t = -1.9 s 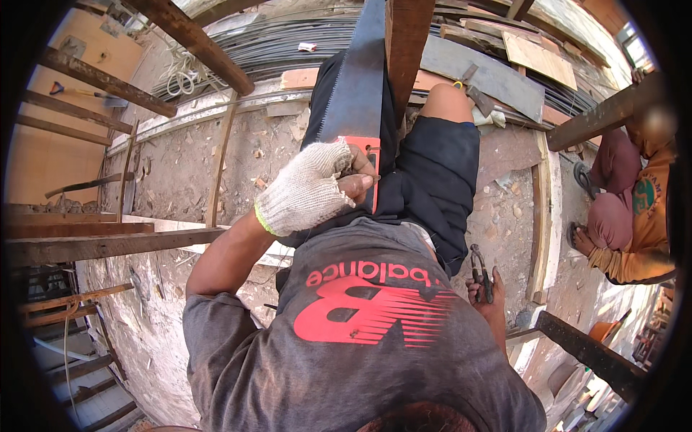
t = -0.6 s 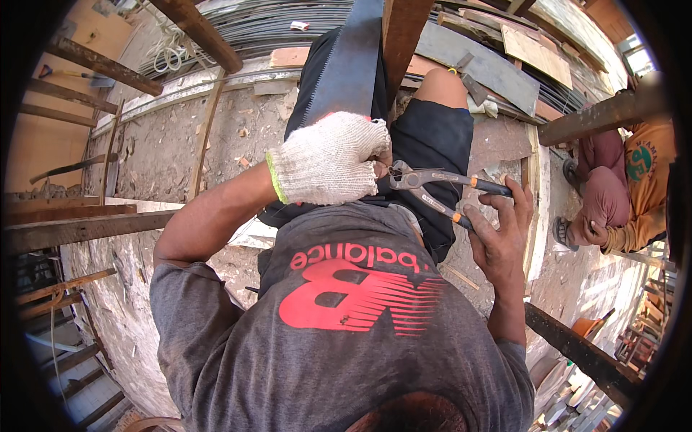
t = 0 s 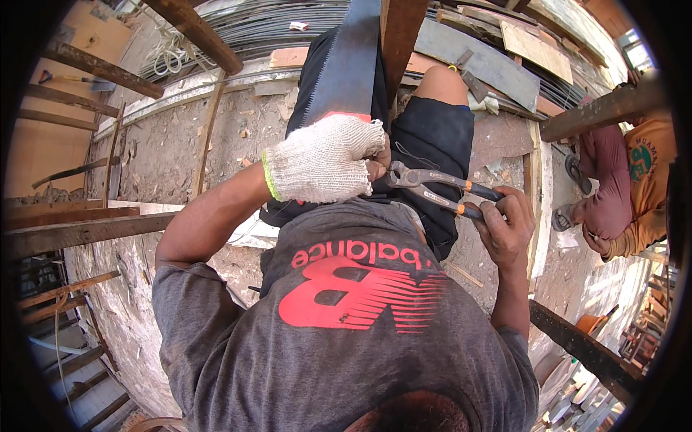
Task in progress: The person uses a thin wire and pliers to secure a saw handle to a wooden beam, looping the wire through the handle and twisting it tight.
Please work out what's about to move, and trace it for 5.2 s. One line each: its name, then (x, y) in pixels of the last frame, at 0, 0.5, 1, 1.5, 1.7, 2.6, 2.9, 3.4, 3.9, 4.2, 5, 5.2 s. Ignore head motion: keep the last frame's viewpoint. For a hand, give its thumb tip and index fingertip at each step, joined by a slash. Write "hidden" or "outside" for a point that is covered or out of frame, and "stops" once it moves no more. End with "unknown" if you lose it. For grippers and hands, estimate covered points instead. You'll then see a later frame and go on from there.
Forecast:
hand saw with orange handle: (347, 84) (346, 74) (346, 74) (346, 74) (345, 82) (334, 91) (333, 94) (311, 101) (304, 104) (292, 108) stops
pliers with black and orange grips: (438, 189) (462, 258) hidden hidden hidden hidden hidden hidden hidden hidden hidden hidden
thin metal wire: (404, 150) (397, 148) (389, 145) (381, 143) (351, 146) (306, 155) (303, 159) (337, 141) (331, 153) (323, 162) (322, 152) (324, 159)
left hand: (372, 173)/(373, 173) (80, 54)/(82, 44) unknown
right hand: (472, 214)/(481, 203) (465, 255)/(465, 256) (387, 75)/(377, 4) (420, 150)/(411, 140) (390, 147)/(381, 141) (325, 157)/(339, 144) (316, 167)/(324, 155) (349, 142)/(366, 135) (341, 154)/(333, 144) (335, 158)/(331, 150) (340, 153)/(336, 143) (340, 165)/(341, 158)

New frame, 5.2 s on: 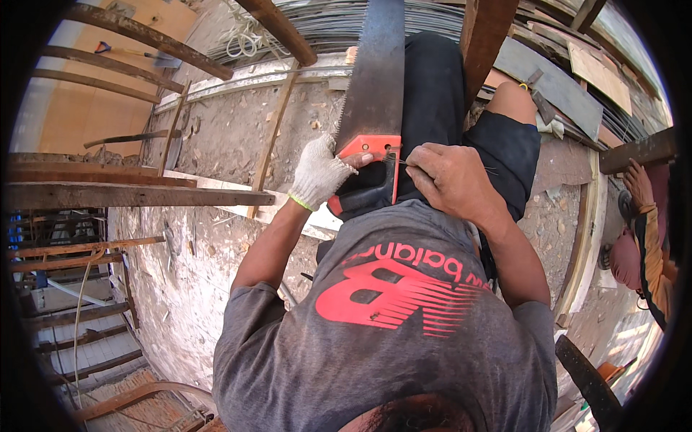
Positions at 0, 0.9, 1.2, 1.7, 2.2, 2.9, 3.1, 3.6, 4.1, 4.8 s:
hand saw with orange handle: (374, 103) (268, 112) (279, 127) (305, 130) (346, 122) (402, 96) (402, 96) (411, 99) (407, 105) (405, 106)
thin metal wire: (401, 162) (267, 158) (335, 194) (369, 209) (424, 166) (420, 148) (415, 146) (442, 130) (442, 141) (425, 160)
left hand: (372, 158)/(344, 160) (306, 161)/(315, 171) (309, 170)/(329, 190) (319, 170)/(348, 197) (311, 164)/(363, 187) (392, 135)/(363, 147) (390, 133)/(364, 147) (396, 135)/(367, 148) (394, 153)/(365, 159) (393, 162)/(365, 160)
right hand: (415, 170)/(417, 163) (363, 162)/(355, 141) (364, 203)/(357, 194) (393, 217)/(392, 215) (428, 170)/(415, 174) (418, 159)/(421, 131) (415, 174)/(448, 117) (465, 114)/(446, 111) (462, 142)/(447, 148) (436, 163)/(439, 156)

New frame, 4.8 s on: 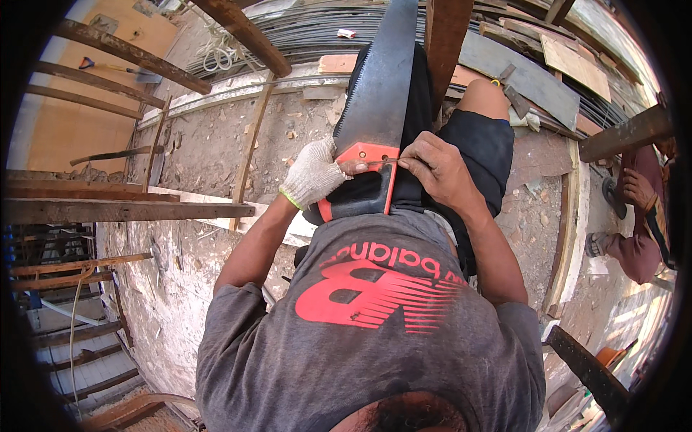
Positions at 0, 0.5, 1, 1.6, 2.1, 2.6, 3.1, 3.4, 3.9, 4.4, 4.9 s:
hand saw with orange handle: (374, 110) (377, 113) (376, 115) (350, 118) (374, 107) (379, 118) (380, 115) (376, 119) (378, 113) (378, 99) (378, 107)
thin metal wire: (394, 161) (397, 162) (395, 169) (375, 174) (384, 164) (392, 171) (386, 171) (384, 172) (383, 166) (386, 152) (399, 137)
left hand: (364, 165)/(337, 165) (367, 168)/(344, 166) (367, 169)/(359, 160) (348, 178)/(337, 164) (324, 141)/(335, 153) (336, 160)/(341, 178) (326, 160)/(336, 180) (327, 169)/(334, 184) (326, 159)/(330, 173) (382, 174)/(365, 138) (391, 175)/(382, 141)
right hand: (404, 163)/(407, 156) (411, 163)/(413, 157) (405, 169)/(393, 140) (390, 172)/(381, 156) (402, 164)/(400, 163) (410, 168)/(415, 169) (398, 137)/(410, 163) (392, 136)/(399, 159) (388, 124)/(416, 154) (382, 125)/(407, 150) (408, 140)/(409, 140)

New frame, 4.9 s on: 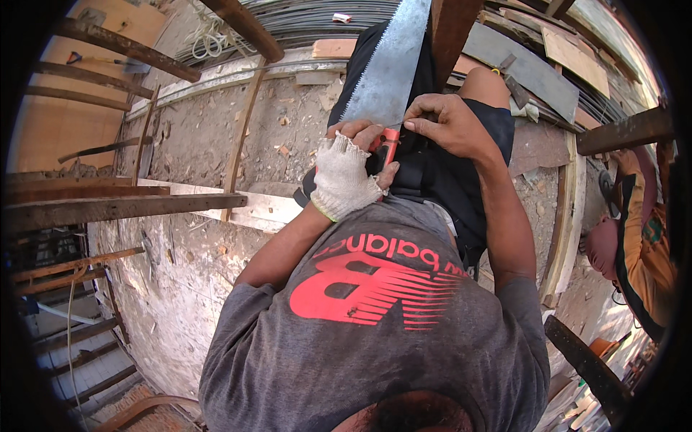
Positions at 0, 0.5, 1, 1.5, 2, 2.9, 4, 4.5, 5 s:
hand saw with orange handle: (379, 93) (380, 90) (380, 90) (375, 87) (374, 88) (360, 93) (361, 86) stops
thin metal wire: (400, 124) (399, 129) (401, 138) (396, 132) (379, 132) (359, 145) (351, 140) (365, 148) (385, 141)
left hand: (392, 164)/(383, 129) (386, 157)/(386, 129) (387, 156)/(385, 135) (383, 152)/(381, 131) (372, 160)/(365, 121) (351, 129)/(333, 124) (354, 124)/(337, 121) (357, 124)/(335, 121) (362, 130)/(339, 118)
right hand: (409, 128)/(410, 128) (408, 135)/(409, 131) (412, 142)/(412, 138) (407, 141)/(402, 127) (392, 135)/(394, 130) (373, 139)/(375, 131) (360, 164)/(354, 145) (371, 161)/(369, 157) (404, 129)/(387, 134)

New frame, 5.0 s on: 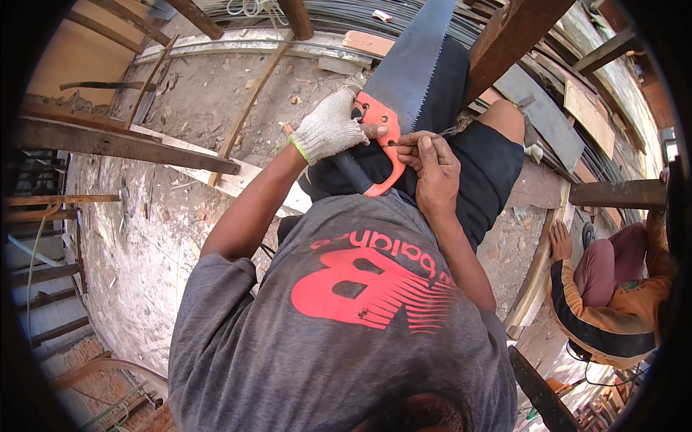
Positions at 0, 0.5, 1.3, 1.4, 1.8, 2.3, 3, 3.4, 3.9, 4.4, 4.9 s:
hand saw with orange handle: (399, 86) (400, 85) (403, 80) (404, 75) (406, 66) (414, 62) (414, 68) (411, 77) (416, 74) (406, 83) (421, 71)
thin metal wire: (405, 143) (386, 139) (395, 116) (380, 105) (368, 103) (372, 95) (419, 112) (406, 120) (408, 114) (401, 121) (423, 108)
left hand: (386, 126)/(364, 109) (389, 135)/(363, 110) (385, 125)/(362, 104) (384, 124)/(362, 102) (389, 131)/(370, 111) (397, 127)/(376, 107) (394, 115)/(385, 95) (403, 125)/(392, 108) (403, 120)/(397, 106) (400, 141)/(392, 112) (380, 86)/(360, 47)
right hand: (427, 137)/(409, 137) (383, 149)/(386, 152) (396, 121)/(399, 120) (387, 109)/(390, 106) (379, 102)/(381, 98) (381, 93)/(385, 88) (435, 59)/(418, 91) (415, 135)/(413, 126) (408, 124)/(423, 126) (405, 129)/(419, 133) (430, 115)/(426, 129)

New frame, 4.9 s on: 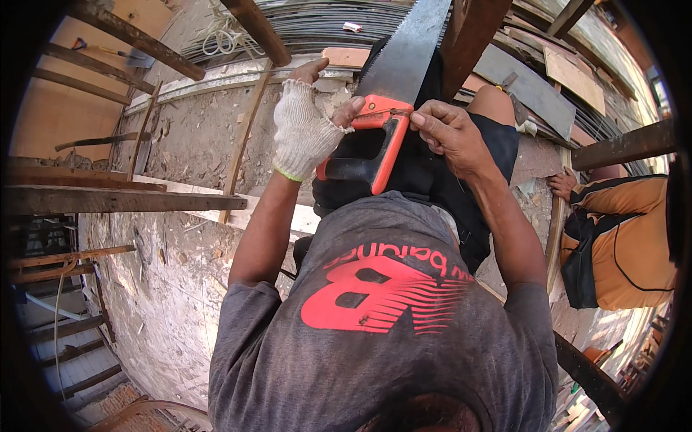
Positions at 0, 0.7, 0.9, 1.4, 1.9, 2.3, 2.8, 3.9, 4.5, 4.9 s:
hand saw with orange handle: (395, 78) (398, 116) (402, 113) (400, 114) (381, 129) (376, 129) (382, 131) (371, 108) (360, 98) (284, 76)
thin metal wire: (404, 113) (411, 155) (417, 151) (420, 153) (412, 173) (406, 171) (411, 171) (406, 157) (406, 150) (373, 129)
left hand: (359, 102)/(332, 68) (396, 164)/(366, 120) (404, 154)/(372, 110) (386, 137)/(384, 145) (381, 176)/(371, 185) (374, 180)/(368, 184) (378, 181)/(366, 187) (381, 165)/(371, 150) (365, 162)/(357, 145) (311, 136)/(308, 117)
right hand: (413, 119)/(413, 133) (420, 157)/(426, 170) (425, 151)/(429, 165) (429, 153)/(431, 165) (427, 185)/(419, 171) (432, 178)/(421, 163) (431, 181)/(423, 164) (425, 167)/(419, 142) (410, 134)/(414, 162) (515, 178)/(515, 173)

